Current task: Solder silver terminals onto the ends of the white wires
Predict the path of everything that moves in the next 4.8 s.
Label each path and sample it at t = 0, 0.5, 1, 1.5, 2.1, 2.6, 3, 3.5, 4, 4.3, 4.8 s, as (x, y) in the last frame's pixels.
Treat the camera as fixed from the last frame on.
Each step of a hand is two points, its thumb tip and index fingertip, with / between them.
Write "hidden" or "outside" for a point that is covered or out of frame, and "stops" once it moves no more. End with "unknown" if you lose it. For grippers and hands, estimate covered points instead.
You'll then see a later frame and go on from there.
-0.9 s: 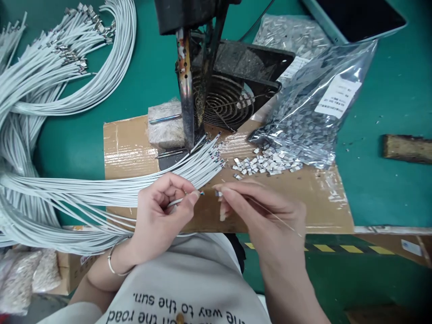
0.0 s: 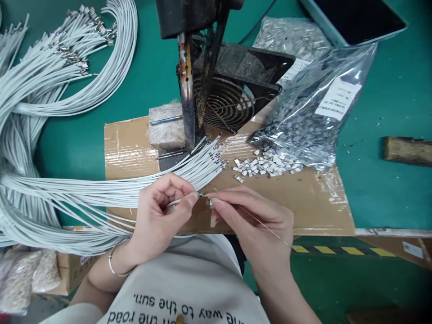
white wire: (175, 202) (175, 203) (177, 203) (177, 201) (177, 202) (176, 200) (173, 188) (165, 172) (165, 166) stops
thin solder wire: (262, 224) (260, 227) (264, 218) (266, 218) (267, 218) (265, 219) (253, 204) (247, 200) (245, 189) stops
small silver terminal: (208, 201) (206, 198) (207, 196) (206, 198) (205, 198) (205, 198) (199, 182) (194, 161) (193, 155) stops
left hand: (196, 191)/(192, 199) (196, 192)/(192, 200) (200, 196)/(196, 202) (199, 196)/(194, 203) (199, 198)/(194, 205) (197, 198)/(196, 204) (194, 185)/(191, 189) (186, 168)/(184, 169) (187, 160)/(183, 164) stops
right hand: (212, 199)/(209, 197) (213, 199)/(207, 197) (213, 193)/(211, 194) (210, 195)/(208, 195) (209, 196)/(208, 195) (209, 195)/(206, 194) (240, 181)/(224, 168) (210, 179)/(217, 181) (211, 168)/(217, 175) (212, 165)/(218, 174) (212, 164)/(217, 174)

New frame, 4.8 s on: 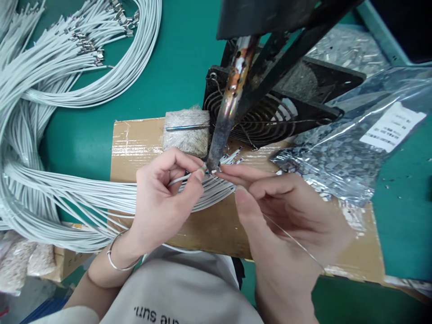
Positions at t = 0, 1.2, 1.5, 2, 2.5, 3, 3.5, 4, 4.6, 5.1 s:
white wire: (178, 180) (177, 180) (177, 180) (177, 181) (177, 181) (176, 181) (176, 182) (176, 182) (192, 213) (192, 228)
thin solder wire: (278, 227) (273, 223) (273, 223) (273, 224) (273, 224) (272, 224) (272, 223) (270, 224) (351, 231) (385, 289)
small silver terminal: (214, 171) (211, 171) (212, 171) (211, 172) (211, 172) (210, 173) (211, 174) (208, 174) (229, 212) (228, 209)
left hand: (204, 175)/(201, 180) (203, 176)/(200, 181) (203, 175)/(202, 181) (202, 176)/(200, 181) (202, 176)/(201, 182) (202, 176)/(201, 182) (203, 177)/(202, 185) (201, 178)/(200, 184) (211, 214)/(217, 220) (153, 222)/(164, 220)
right hand: (235, 187)/(242, 203) (232, 188)/(240, 202) (231, 188)/(239, 199) (229, 187)/(237, 199) (229, 187)/(237, 199) (230, 187)/(237, 199) (229, 186)/(234, 194) (226, 186)/(232, 195) (315, 183)/(298, 187) (395, 218)/(297, 191)

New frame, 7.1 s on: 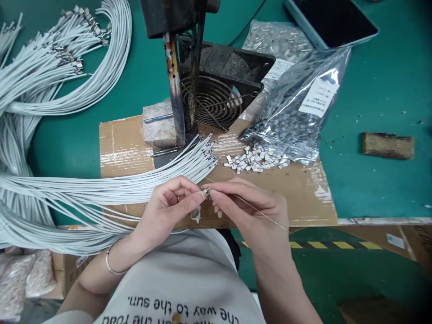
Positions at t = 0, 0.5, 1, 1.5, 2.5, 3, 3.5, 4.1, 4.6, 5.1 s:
white wire: (182, 199) (181, 207) (180, 206) (172, 197) (170, 190) (169, 187) (169, 189) (170, 191) (173, 193) (175, 193)
thin solder wire: (257, 210) (262, 210) (259, 214) (237, 220) (250, 198) (247, 200) (248, 207) (249, 205) (243, 204) (244, 208)
small silver terminal: (208, 193) (211, 200) (208, 195) (197, 187) (204, 180) (198, 187) (199, 186) (199, 186) (198, 185) (200, 189)
left hand: (208, 191)/(202, 201) (217, 206)/(203, 209) (203, 193)/(198, 208) (198, 185)/(191, 189) (193, 182)/(188, 187) (190, 177)/(186, 186) (190, 178)/(186, 187) (191, 179)/(186, 188) (192, 183)/(188, 189) (204, 182)/(191, 187)
right hand: (211, 193)/(207, 189) (209, 202)/(212, 205) (208, 195)/(208, 199) (202, 194)/(192, 189) (208, 177)/(205, 180) (200, 186)/(197, 182) (201, 186)/(196, 183) (203, 186)/(199, 181) (198, 185)/(198, 184) (201, 189)/(198, 187)

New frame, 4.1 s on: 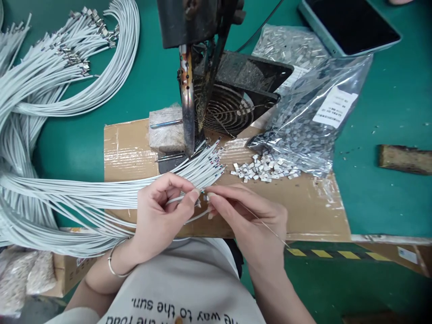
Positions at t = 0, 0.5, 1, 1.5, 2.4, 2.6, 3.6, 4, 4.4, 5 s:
thin solder wire: (260, 221) (254, 220) (254, 224) (273, 214) (268, 225) (269, 226) (263, 223) (265, 225) (269, 227) (261, 212)
small silver terminal: (206, 196) (205, 196) (207, 200) (219, 190) (207, 195) (207, 195) (204, 197) (205, 199) (206, 199) (206, 190)
left hand: (197, 188)/(192, 198) (198, 193)/(194, 199) (211, 193)/(197, 198) (198, 188)/(193, 195) (201, 194)/(195, 202) (200, 196)/(194, 203) (201, 192)/(194, 202) (206, 201)/(194, 205) (207, 198)/(196, 205) (198, 190)/(193, 196)
right hand: (210, 196)/(207, 192) (205, 196)/(205, 195) (207, 199)/(205, 198) (222, 187)/(225, 186) (210, 192)/(206, 188) (210, 194)/(206, 190) (207, 194)/(199, 191) (211, 199)/(198, 198) (216, 199)/(200, 200) (211, 186)/(206, 187)

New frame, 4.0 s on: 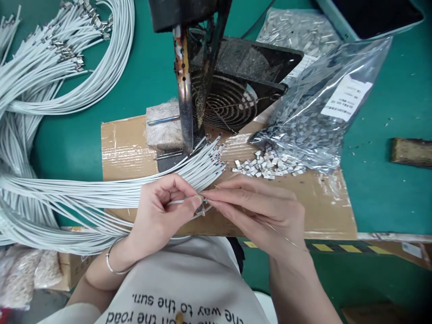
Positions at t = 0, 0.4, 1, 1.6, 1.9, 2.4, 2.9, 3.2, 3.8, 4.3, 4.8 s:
white wire: (176, 202) (178, 202) (174, 197) (174, 197) (174, 197) (170, 187) (164, 178) (163, 175) (161, 172) stops
thin solder wire: (269, 226) (273, 228) (264, 212) (264, 216) (264, 217) (254, 211) (242, 212) (243, 202) (240, 193) stops
small silver terminal: (205, 199) (206, 199) (206, 189) (203, 192) (204, 191) (197, 176) (192, 166) (192, 161) (193, 157) stops
left hand: (206, 200)/(194, 205) (207, 198)/(196, 205) (197, 190)/(193, 196) (198, 191)/(192, 198) (199, 193)/(193, 199) (192, 181)/(187, 183) (187, 170)/(182, 172) (187, 166)/(182, 168) (187, 164)/(181, 164) stops
right hand: (211, 199)/(198, 198) (216, 198)/(199, 201) (211, 185)/(206, 186) (209, 189)/(203, 188) (210, 188)/(203, 186) (237, 182)/(231, 192) (205, 187)/(210, 190) (206, 178)/(212, 184) (207, 171)/(213, 177) stops

